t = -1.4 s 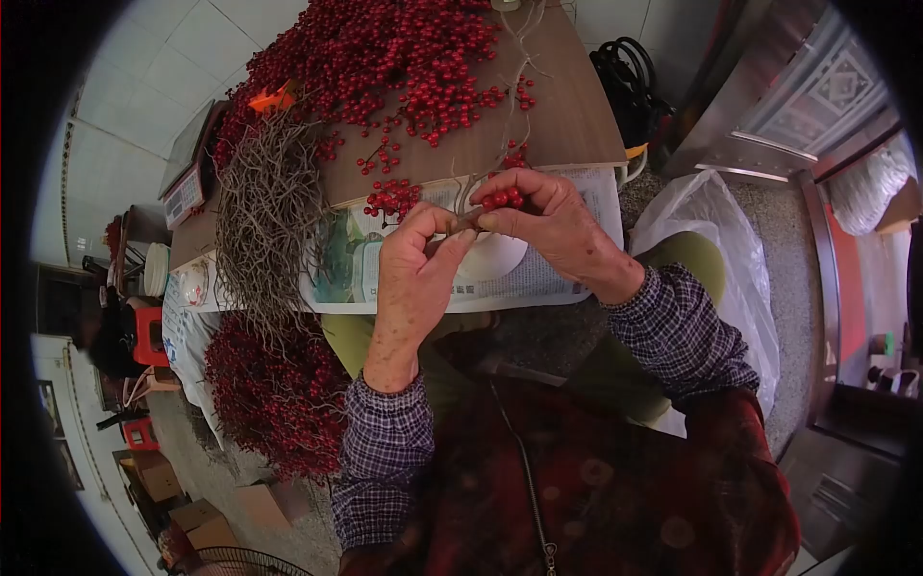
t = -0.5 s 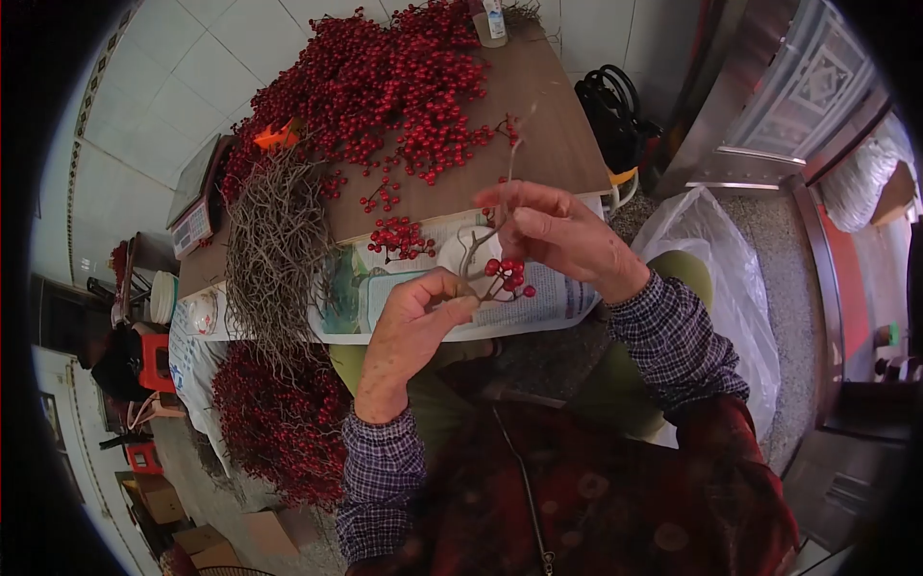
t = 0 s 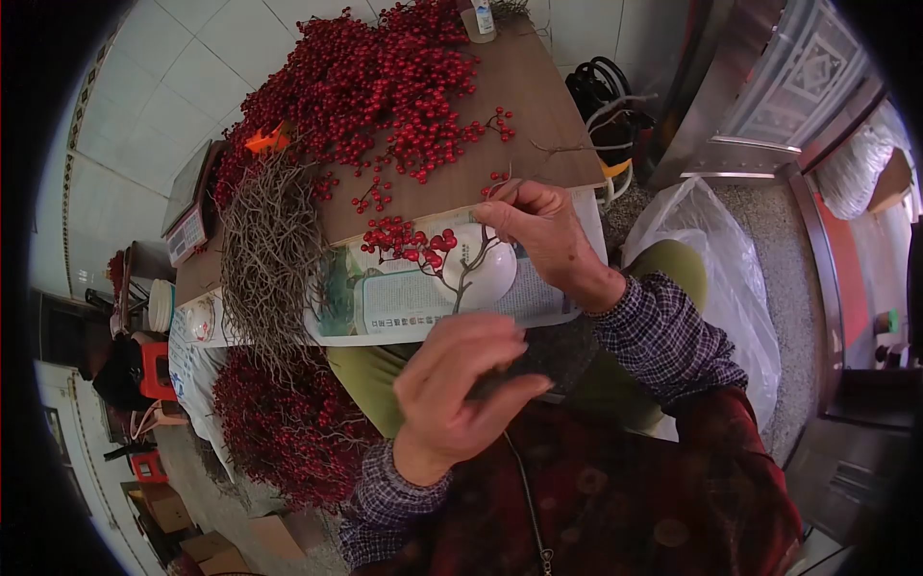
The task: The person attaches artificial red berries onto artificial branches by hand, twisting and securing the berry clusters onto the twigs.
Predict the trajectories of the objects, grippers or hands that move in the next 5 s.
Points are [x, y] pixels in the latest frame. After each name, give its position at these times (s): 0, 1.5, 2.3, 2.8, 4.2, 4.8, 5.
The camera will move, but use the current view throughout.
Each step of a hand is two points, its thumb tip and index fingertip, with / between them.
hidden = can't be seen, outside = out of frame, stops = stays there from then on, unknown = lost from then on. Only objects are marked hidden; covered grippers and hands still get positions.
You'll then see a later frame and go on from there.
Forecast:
gray-brown artificial branch: [498, 199] [415, 167] [435, 143] [420, 154] [461, 224] [479, 229] [482, 226]
red berry cluster: hidden [475, 198] [445, 171] [435, 185] [498, 245] [512, 224] [514, 220]
left hand: [533, 374]/[518, 341] [414, 228]/[403, 229] [448, 200]/[427, 180] [432, 219]/[416, 213] [438, 263]/[434, 259] [457, 254]/[451, 251] [458, 250]/[452, 245]
right hand: [487, 210]/[486, 217] [501, 194]/[492, 179] [464, 208]/[454, 151] [462, 237]/[443, 194] [484, 247]/[486, 235] [505, 235]/[502, 225] [508, 231]/[505, 222]

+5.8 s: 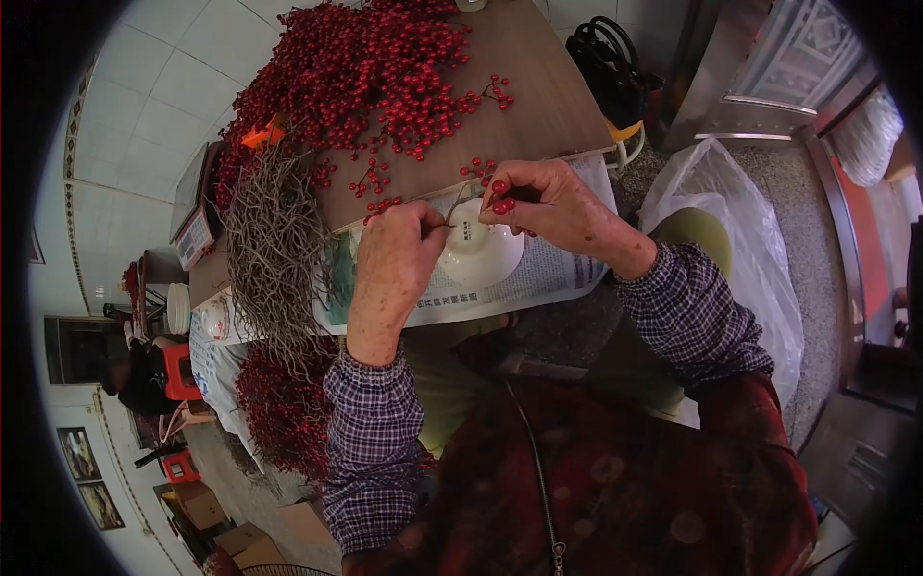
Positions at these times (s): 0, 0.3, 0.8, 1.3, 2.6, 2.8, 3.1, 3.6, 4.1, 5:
gray-brown artificial branch: [461, 199] [461, 192] [462, 194] [458, 196] [466, 224] [461, 219] [455, 202] [457, 197] [450, 181] [432, 203]
red berry cluster: hidden hidden hidden [427, 273] [417, 230] [422, 236] [431, 246] [445, 263] [461, 281] [477, 281]
red berry cluster: [500, 199] [508, 192] [505, 191] [511, 198] [500, 201] [499, 201] [500, 199] [499, 207] [502, 227] [505, 225]
left hand: [441, 233]/[435, 230] [440, 216]/[430, 210] [435, 227]/[426, 222] [425, 242]/[426, 241] [443, 269]/[439, 260] [430, 256]/[422, 245] [423, 244]/[415, 233] [429, 256]/[421, 246] [440, 251]/[444, 251] [445, 250]/[450, 250]
right hand: [486, 217]/[493, 214] [493, 212]/[500, 208] [492, 212]/[495, 209] [486, 225]/[489, 224] [481, 220]/[482, 221] [482, 221]/[484, 220] [481, 220]/[485, 220] [476, 226]/[480, 230] [474, 245]/[475, 242] [475, 239]/[474, 239]

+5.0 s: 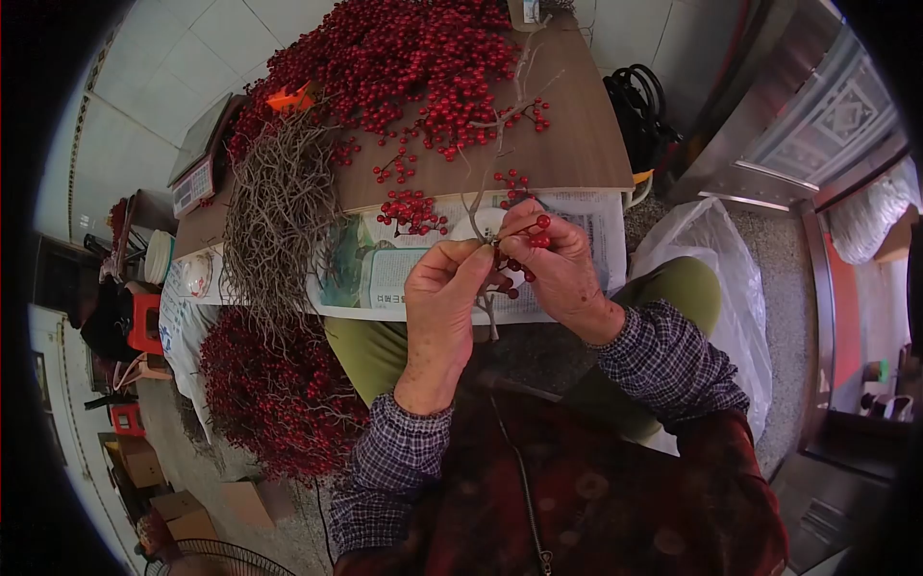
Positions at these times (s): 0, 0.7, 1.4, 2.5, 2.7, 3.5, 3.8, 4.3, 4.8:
gray-brown artificial branch: [477, 202] [484, 204] [488, 212] [525, 213] [527, 213] [526, 236] [515, 254] [484, 293] [422, 273]
red berry cluster: [505, 284] [500, 290] [489, 294] hidden hidden [450, 333] [466, 355] [463, 378] [470, 364]
red berry cluster: [538, 238] [536, 222] [529, 222] [530, 229] [530, 230] [498, 299] [468, 307] [443, 332] [419, 355]
left hand: [481, 249]/[484, 249] [479, 257]/[484, 256] [480, 260]/[484, 258] [488, 267]/[477, 264] [490, 265]/[479, 263] [451, 301]/[455, 294] [405, 289]/[413, 276] [474, 312]/[472, 311] [430, 289]/[434, 296]
right hand: [506, 245]/[507, 244] [513, 229]/[506, 230] [512, 234]/[506, 235] [512, 241]/[500, 239] [511, 242]/[501, 243] [556, 191]/[542, 198] [527, 206]/[525, 219] [466, 284]/[467, 292] [535, 198]/[537, 183]

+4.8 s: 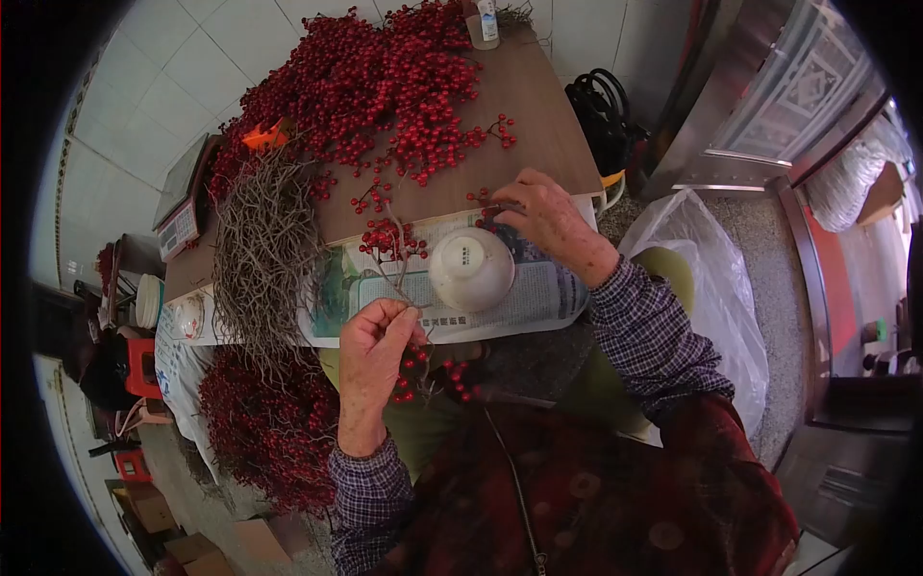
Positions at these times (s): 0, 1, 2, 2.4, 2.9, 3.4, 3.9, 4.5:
gray-brown artificial branch: [402, 297] [433, 277] [444, 261] [450, 257] [454, 252] [421, 279] [430, 272] [432, 271]
red berry cluster: [457, 379] [429, 344] [413, 342] [410, 337] [422, 335] [473, 346] [504, 351] [502, 350]
red berry cluster: [408, 374] hidden hidden hidden hidden [404, 326] [432, 342] [436, 336]
red berry cluster: [486, 204] [536, 198] [535, 214] [535, 216] [533, 217] [509, 245] [505, 253] [502, 255]
left hand: [411, 311]/[417, 318] [441, 258]/[433, 258] [448, 261]/[442, 263] [451, 259]/[443, 258] [456, 252]/[447, 250] [431, 252]/[428, 261] [437, 268]/[437, 281] [438, 270]/[436, 285]
right hand: [504, 214]/[504, 199] [521, 205]/[535, 195] [518, 221]/[521, 210] [516, 222]/[520, 213] [514, 224]/[516, 214] [482, 262]/[478, 255] [472, 270]/[469, 271] [474, 269]/[474, 273]

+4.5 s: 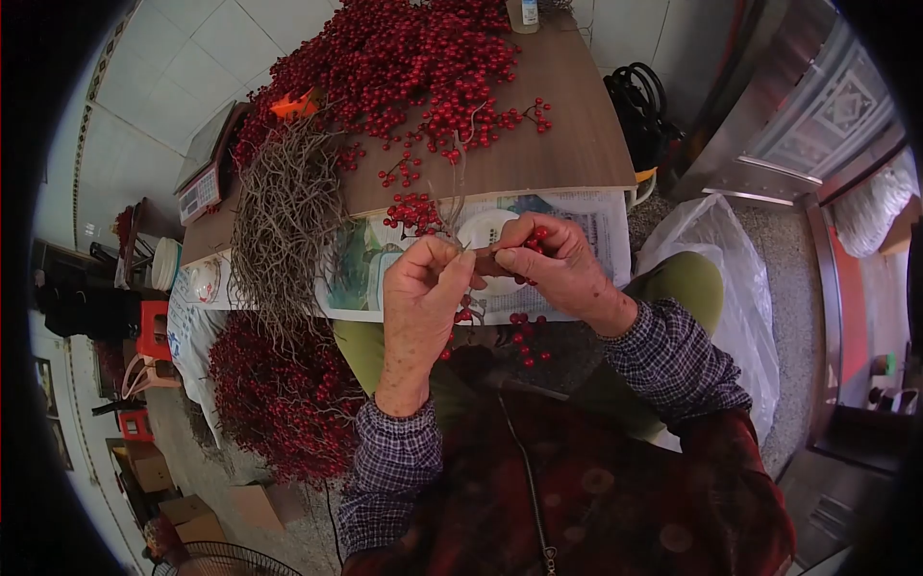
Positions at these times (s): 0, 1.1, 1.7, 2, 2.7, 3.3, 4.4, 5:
gray-brown artificial branch: [460, 252] [462, 254] [465, 251] [475, 289] [483, 305] [402, 360] [435, 300] [448, 240]
red berry cluster: [525, 340] [512, 339] [512, 336] [489, 375] [461, 376] [451, 344] [469, 375] hidden
red berry cluster: [459, 320] [467, 314] [470, 310] [454, 337] hidden hidden [404, 350] hidden
red berry cluster: [532, 242] [528, 243] [526, 246] [530, 301] hidden hidden [478, 315] [420, 283]
red berry cluster: [538, 115] [538, 115] [538, 115] [538, 115] [538, 115] [529, 122] [543, 165] [596, 139]
left hand: [466, 251]/[463, 266] [470, 257]/[466, 271] [473, 258]/[469, 270] [470, 298]/[470, 297] [489, 319]/[490, 308] [414, 361]/[422, 344] [432, 262]/[436, 266] [474, 244]/[462, 245]
right hand: [503, 253]/[504, 258] [503, 255]/[502, 258] [496, 261]/[495, 263] [524, 234]/[505, 195] [492, 309]/[490, 295] [541, 133]/[539, 117] [547, 189]/[538, 188] [595, 164]/[587, 159]

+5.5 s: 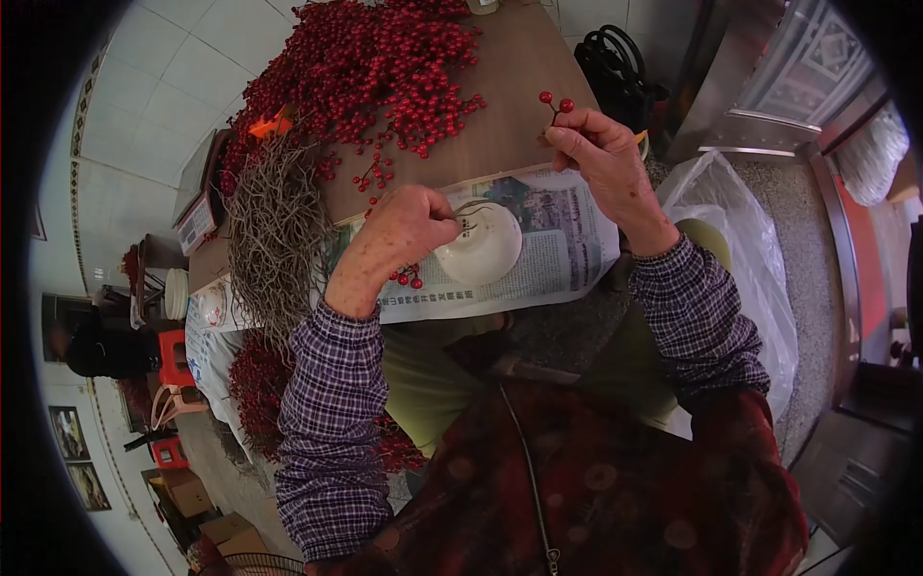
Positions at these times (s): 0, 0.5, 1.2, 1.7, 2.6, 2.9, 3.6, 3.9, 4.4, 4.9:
gray-brown artificial branch: [437, 226] [436, 224] [407, 290] [421, 296] [426, 281] [425, 279] [425, 277] [428, 277] stops
red berry cluster: hidden hidden [416, 387] [458, 382] [468, 370] [470, 365] [467, 350] [465, 350] [470, 346] [474, 346]
red berry cluster: hidden hidden [399, 342] [421, 357] [434, 359] [439, 360] [441, 356] [442, 354] hidden hidden
red berry cluster: [408, 276] [411, 283] [438, 319] [459, 313] [458, 307] [460, 302] hidden hidden hidden hidden
red berry cluster: [555, 108] [540, 112] [482, 188] [471, 200] [473, 203] [473, 203] [477, 208] [475, 203] [479, 204] [472, 208]
left hand: [449, 230]/[447, 229] [451, 227]/[444, 229] [432, 251]/[438, 254] [438, 258]/[440, 267] [447, 256]/[450, 263] [449, 255]/[452, 261] [444, 253]/[448, 258] [451, 255]/[454, 257] [455, 257]/[455, 262] [454, 257]/[451, 267]
right hand: [555, 133]/[548, 130] [550, 136]/[539, 136] [489, 205]/[480, 210] [474, 228]/[467, 235] [474, 230]/[472, 238] [473, 231]/[473, 237] stops

